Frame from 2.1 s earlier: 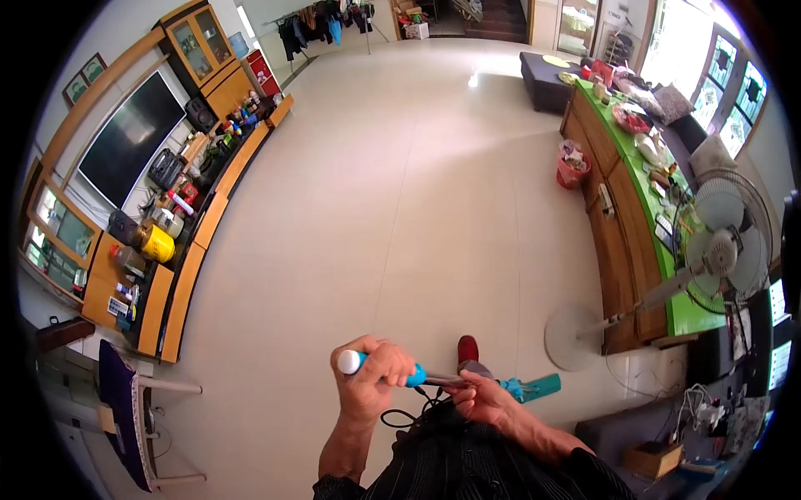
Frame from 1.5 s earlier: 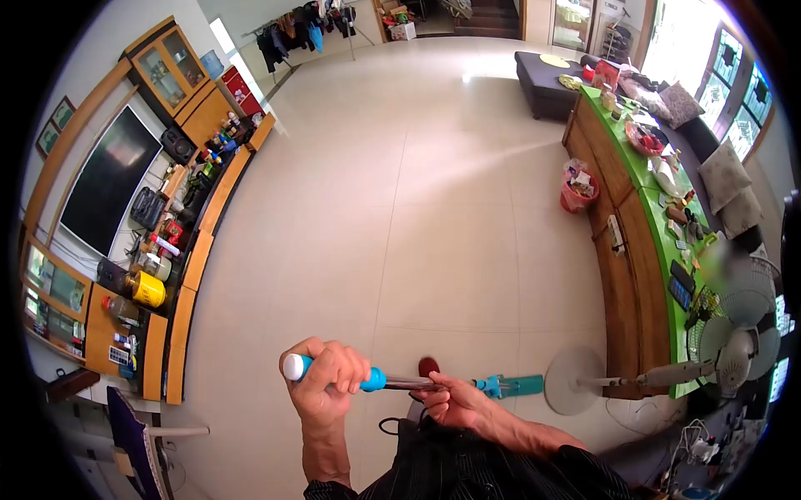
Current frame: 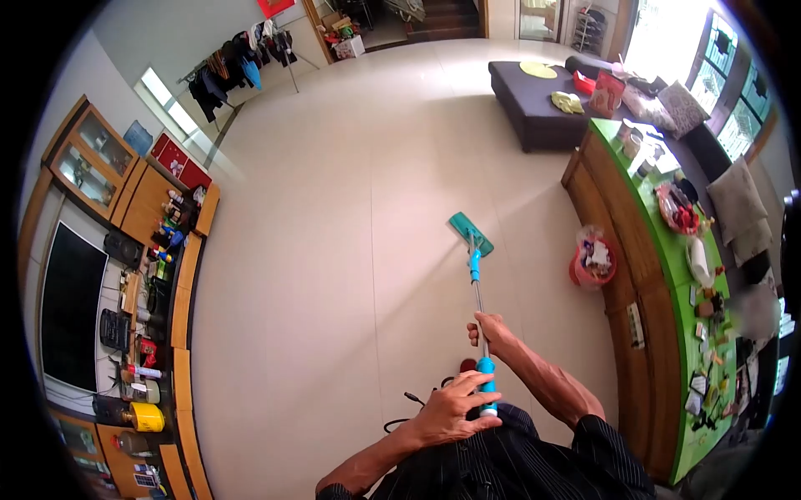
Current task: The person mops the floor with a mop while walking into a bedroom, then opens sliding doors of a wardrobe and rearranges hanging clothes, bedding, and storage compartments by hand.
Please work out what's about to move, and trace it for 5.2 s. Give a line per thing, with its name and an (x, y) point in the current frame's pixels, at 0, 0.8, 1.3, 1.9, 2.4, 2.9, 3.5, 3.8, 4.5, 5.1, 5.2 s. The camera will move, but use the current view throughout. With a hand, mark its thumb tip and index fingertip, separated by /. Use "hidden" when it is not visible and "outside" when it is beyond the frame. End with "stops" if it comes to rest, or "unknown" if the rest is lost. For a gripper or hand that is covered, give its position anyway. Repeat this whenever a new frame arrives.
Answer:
teal flat mop with metal pole: (478, 300) (452, 133) (462, 133) (440, 83) (383, 76) (347, 71) (320, 64) (297, 68) (272, 74) (251, 76) (248, 78)
left hand: (494, 424)/(495, 395) (460, 155)/(458, 146) (363, 162)/(365, 169) (392, 131)/(392, 137) (373, 125)/(370, 132) (327, 100)/(327, 103) (311, 81)/(313, 83) (301, 94)/(301, 97) (259, 93)/(260, 95) (247, 91)/(248, 92) (245, 92)/(246, 93)
right hand: (473, 312)/(470, 319) (473, 171)/(468, 174) (482, 160)/(483, 169) (462, 94)/(466, 99) (406, 75)/(412, 78) (368, 67)/(373, 69) (337, 58)/(342, 57) (312, 62)/(316, 61) (284, 68)/(287, 67) (261, 71)/(264, 70) (257, 73)/(260, 72)

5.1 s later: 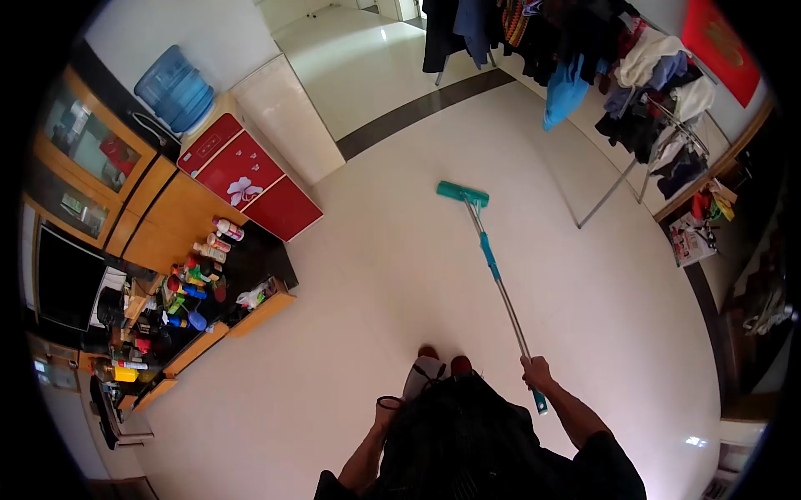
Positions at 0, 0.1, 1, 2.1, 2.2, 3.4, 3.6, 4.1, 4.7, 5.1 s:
teal flat mop with metal pole: (503, 290) (495, 265) (443, 115) (391, 40) (390, 38) (380, 12) (376, 5) (371, 0) outside outside
left hand: (406, 401)/(402, 408) (406, 381)/(406, 389) (370, 171)/(371, 180) (350, 72)/(348, 74) (347, 66)/(346, 68) (349, 35)/(348, 37) (343, 25)/(342, 27) (344, 18)/(343, 18) (342, 15)/(341, 16) (337, 13)/(335, 14)
right hand: (522, 356)/(527, 372) (516, 328)/(521, 345) (465, 146)/(472, 157) (400, 50)/(401, 51) (397, 47)/(398, 49) (384, 16)/(384, 18) (379, 9)/(378, 10) (372, 4)/(371, 5) outside outside

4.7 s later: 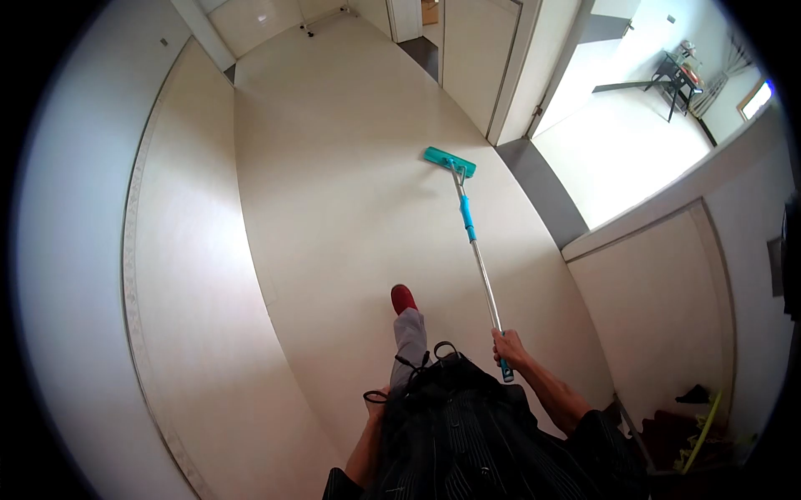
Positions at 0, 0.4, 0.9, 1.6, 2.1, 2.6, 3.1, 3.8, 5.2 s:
teal flat mop with metal pole: (478, 255) (438, 171) (409, 116) (395, 45) (395, 25) (410, 8) outside outside outside
left hand: (389, 389)/(387, 395) (357, 312)/(353, 322) (337, 221)/(334, 235) (338, 111)/(332, 113) (322, 60)/(319, 64) (350, 37)/(346, 39) (374, 22)/(372, 24) outside outside
right hand: (493, 328)/(496, 344) (458, 233)/(463, 248) (418, 156)/(420, 170) (394, 62)/(393, 66) (385, 37)/(385, 40) (399, 15)/(398, 17) outside outside outside

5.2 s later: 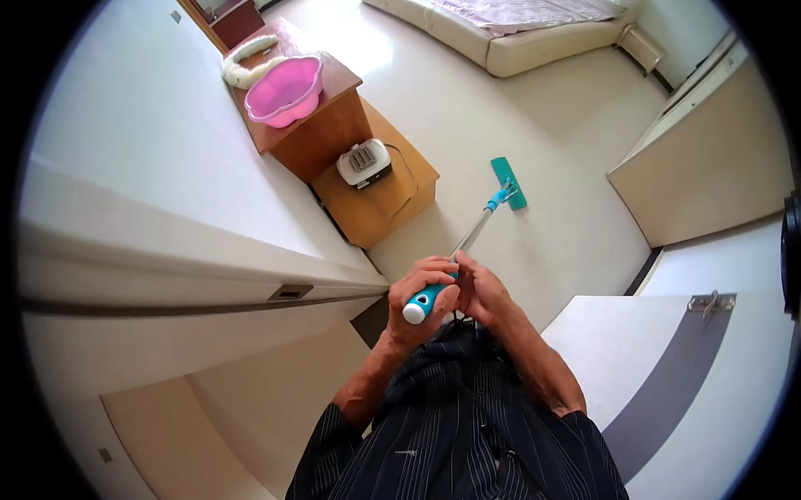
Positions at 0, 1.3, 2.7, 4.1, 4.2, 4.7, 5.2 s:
teal flat mop with metal pole: (473, 232) (452, 89) (468, 102) stops
cream sliding wardrobe door with floral cutouts: hidden outside outside (704, 45) (705, 49) (714, 59) (720, 70)
left hand: (454, 289)/(451, 280) (453, 8)/(459, 15) (424, 9)/(420, 13) (575, 45)/(572, 48) (577, 43)/(574, 45) (595, 44)/(592, 46) (615, 52)/(612, 52)
right hand: (462, 252)/(445, 268) (462, 78)/(457, 82) (550, 112)/(546, 115) (694, 83)/(702, 95) (697, 88)/(706, 100) (699, 95)/(706, 101) (702, 96)/(707, 102)

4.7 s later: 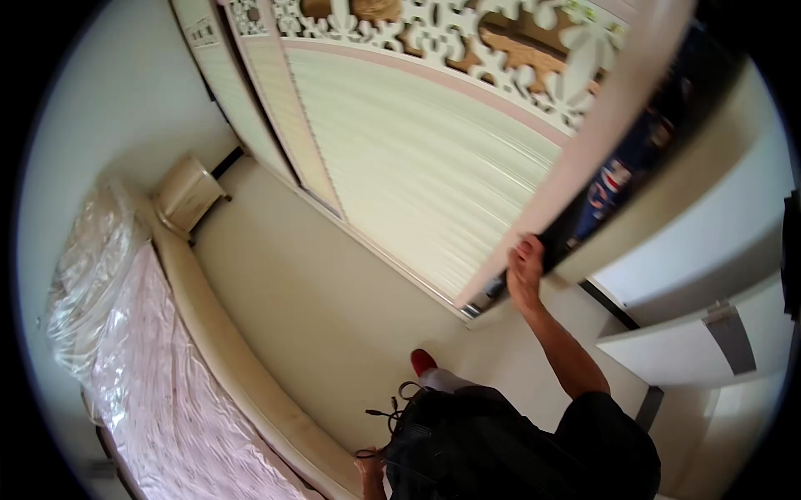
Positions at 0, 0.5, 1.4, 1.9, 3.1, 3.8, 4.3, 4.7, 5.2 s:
cream sliding wardrobe door with floral cutouts: (438, 131) (387, 90) (392, 50) (410, 56) (446, 41) stops
black jacket with grey lining: hidden hidden (630, 188) (630, 188) (630, 188) (630, 188) (630, 188) (630, 188) (617, 176)
dark grey jacket: hidden hidden hidden (660, 227) (687, 217) (663, 244) (675, 224) stops
blue fleece garment: hidden hidden hidden (618, 146) (618, 146) (618, 146) (618, 146) (632, 107) (638, 89)
left hand: (370, 450)/(370, 448) (350, 399)/(353, 403) (336, 353)/(337, 356) (379, 374)/(381, 377) (521, 244)/(515, 229) (559, 178)/(554, 145) (558, 181)/(559, 151) (631, 186)/(636, 164) (617, 150)/(621, 145)
right hand: (498, 243)/(515, 226) (503, 236)/(516, 224) (482, 226)/(500, 214) (463, 217)/(477, 196) (671, 206)/(680, 190) (683, 213)/(692, 214) (629, 210)/(647, 205) (587, 212)/(602, 197) (678, 208)/(682, 210)

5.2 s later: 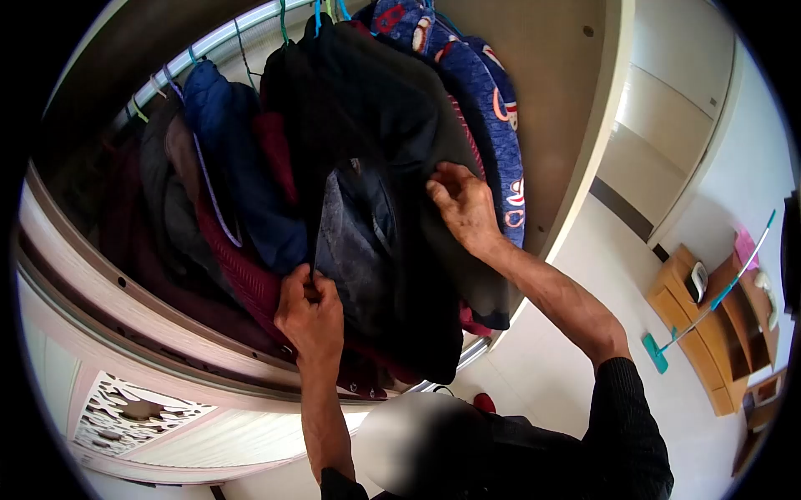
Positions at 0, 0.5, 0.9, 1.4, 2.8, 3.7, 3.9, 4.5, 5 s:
black jacket with grey lining: (369, 206) (365, 209) (372, 213) (374, 236) (326, 150) (348, 152) (359, 164) (364, 200) (335, 197)
dark grey jacket: (457, 200) (452, 214) (452, 214) (458, 214) (397, 210) (420, 200) (432, 200) (411, 198) (413, 200)
red striped sweater: (468, 140) (468, 140) (468, 140) (468, 140) (460, 173) (456, 174) (447, 193) hidden hidden
blue fleece garment: (248, 175) (248, 175) (248, 175) (248, 175) (248, 175) (248, 175) (248, 175) (248, 175) (262, 201)
maroon buttoned cardigan: (250, 281) (250, 281) (250, 281) (250, 281) (250, 281) (250, 281) (250, 281) (198, 314) (230, 282)
left hand: (315, 273)/(309, 264) (284, 288)/(275, 280) (281, 288)/(274, 283) (287, 288)/(280, 282) (348, 257)/(313, 216) (393, 253)/(354, 214) (432, 243)/(386, 203) (287, 324)/(256, 313) (302, 291)/(236, 273)
right hand: (438, 184)/(443, 173) (441, 140)/(441, 134) (460, 158)/(459, 158) (476, 176)/(492, 163) (487, 216)/(500, 192) (472, 213)/(477, 196) (445, 150)/(449, 99) (409, 109)/(389, 85) (249, 191)/(242, 133)

